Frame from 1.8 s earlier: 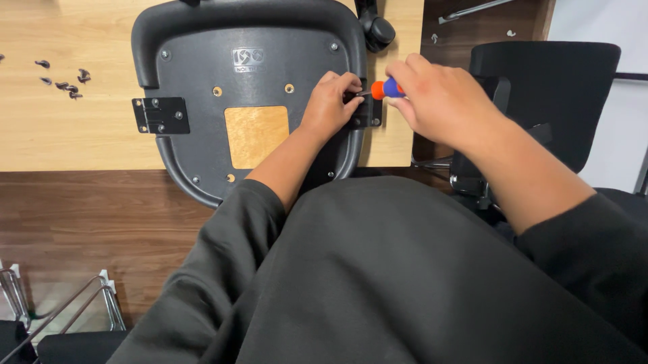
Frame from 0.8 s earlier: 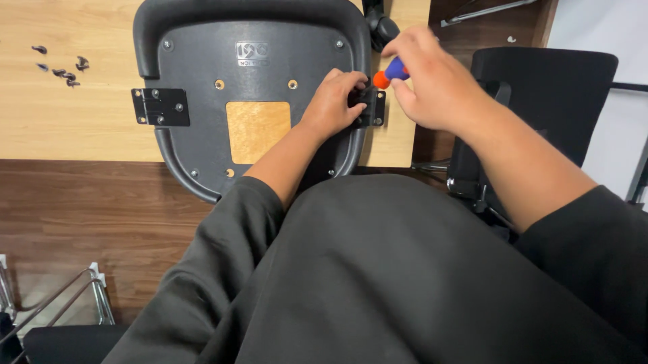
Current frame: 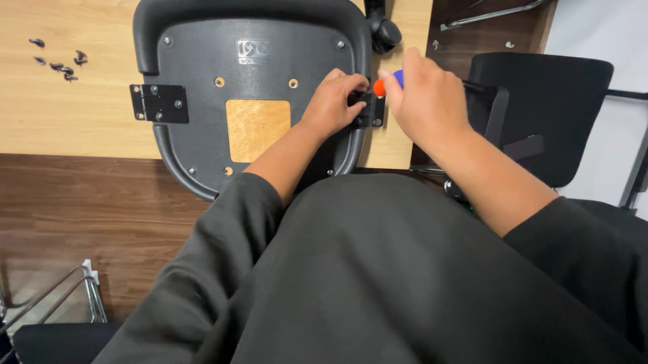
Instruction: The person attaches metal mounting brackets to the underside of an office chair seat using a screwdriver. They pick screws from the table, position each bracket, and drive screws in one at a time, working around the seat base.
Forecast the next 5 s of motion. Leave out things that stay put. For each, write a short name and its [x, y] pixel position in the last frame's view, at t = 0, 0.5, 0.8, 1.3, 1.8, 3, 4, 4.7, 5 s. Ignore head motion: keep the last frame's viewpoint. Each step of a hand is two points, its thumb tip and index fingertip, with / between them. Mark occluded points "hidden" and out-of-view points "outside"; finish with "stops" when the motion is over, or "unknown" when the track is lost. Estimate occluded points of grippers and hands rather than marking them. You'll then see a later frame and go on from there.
orange and blue screwdriver: [387, 85] [385, 81] [385, 79] [393, 77] [386, 79] [386, 80] hidden [364, 90] [374, 84]
left hand: [362, 105]/[365, 86] [363, 104]/[365, 86] [364, 106]/[366, 81] [363, 104]/[366, 82] [362, 104]/[365, 82] [361, 102]/[361, 80] [355, 109]/[356, 81] [356, 106]/[346, 86] [356, 105]/[345, 86]
right hand: [380, 82]/[399, 70] [385, 92]/[397, 56] [383, 82]/[407, 59] [388, 68]/[420, 59] [389, 91]/[397, 52] [387, 91]/[412, 80] [388, 97]/[388, 91] [387, 94]/[393, 93] [378, 82]/[408, 66]

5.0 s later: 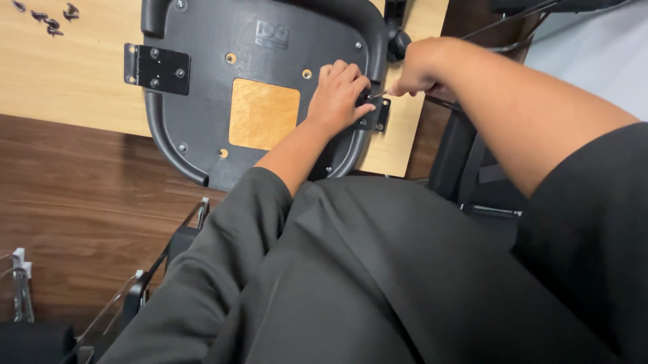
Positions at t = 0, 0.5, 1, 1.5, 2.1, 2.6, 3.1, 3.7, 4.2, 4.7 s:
orange and blue screwdriver: [390, 92] [384, 96] [385, 89] [400, 91] [392, 90] [387, 97] [385, 95] [383, 92] [379, 93] [417, 93]
left hand: [371, 109]/[366, 89] [369, 109]/[364, 89] [370, 109]/[364, 92] [372, 109]/[368, 93] [370, 110]/[366, 94] [370, 109]/[367, 93] [369, 111]/[365, 95] [366, 111]/[361, 95] [366, 109]/[362, 93] [340, 100]/[334, 65]
right hand: [395, 91]/[424, 81] [402, 98]/[412, 92] [385, 88]/[422, 93] [399, 93]/[422, 82] [392, 89]/[422, 84] [393, 102]/[406, 84] [402, 108]/[404, 105] [385, 103]/[408, 80] [380, 97]/[411, 81] [408, 111]/[427, 100]

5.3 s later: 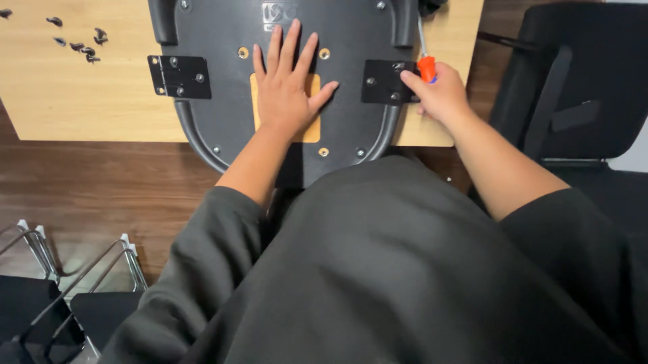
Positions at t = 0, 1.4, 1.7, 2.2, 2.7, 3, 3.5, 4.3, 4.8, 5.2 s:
orange and blue screwdriver: [427, 69] [447, 68] [451, 83] [452, 88] [442, 58] [442, 68] [446, 59] [430, 75] [428, 70] [431, 62]
dark metal screw: [399, 67] [399, 67] [399, 67] [397, 72] [395, 73] stops
right hand: [404, 76]/[414, 80] [447, 76]/[452, 73] [455, 94]/[465, 80] [455, 99]/[465, 84] [461, 30]/[480, 29] [449, 66]/[473, 55] [455, 48]/[468, 39] [443, 72]/[448, 87] [451, 52]/[455, 81] [444, 41]/[473, 47]

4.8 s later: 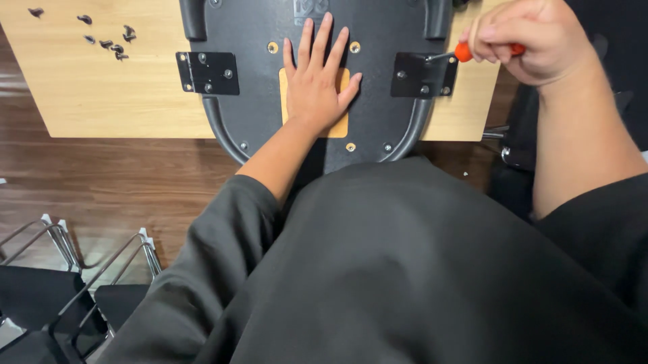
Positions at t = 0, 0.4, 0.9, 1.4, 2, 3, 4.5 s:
orange and blue screwdriver: [471, 51] [472, 42] [473, 43] [459, 40] [437, 47] [438, 47] [448, 45]
left hand: [358, 76]/[346, 27] [358, 76]/[344, 28] [358, 75]/[343, 27] [410, 62]/[417, 25] [413, 62]/[419, 47] [410, 58]/[417, 50] [418, 58]/[409, 58]
right hand: [499, 29]/[502, 61] [489, 19]/[521, 24] [473, 55]/[490, 17] [474, 24]/[487, 20] [452, 52]/[447, 20] [452, 49]/[451, 17] [452, 34]/[466, 19]

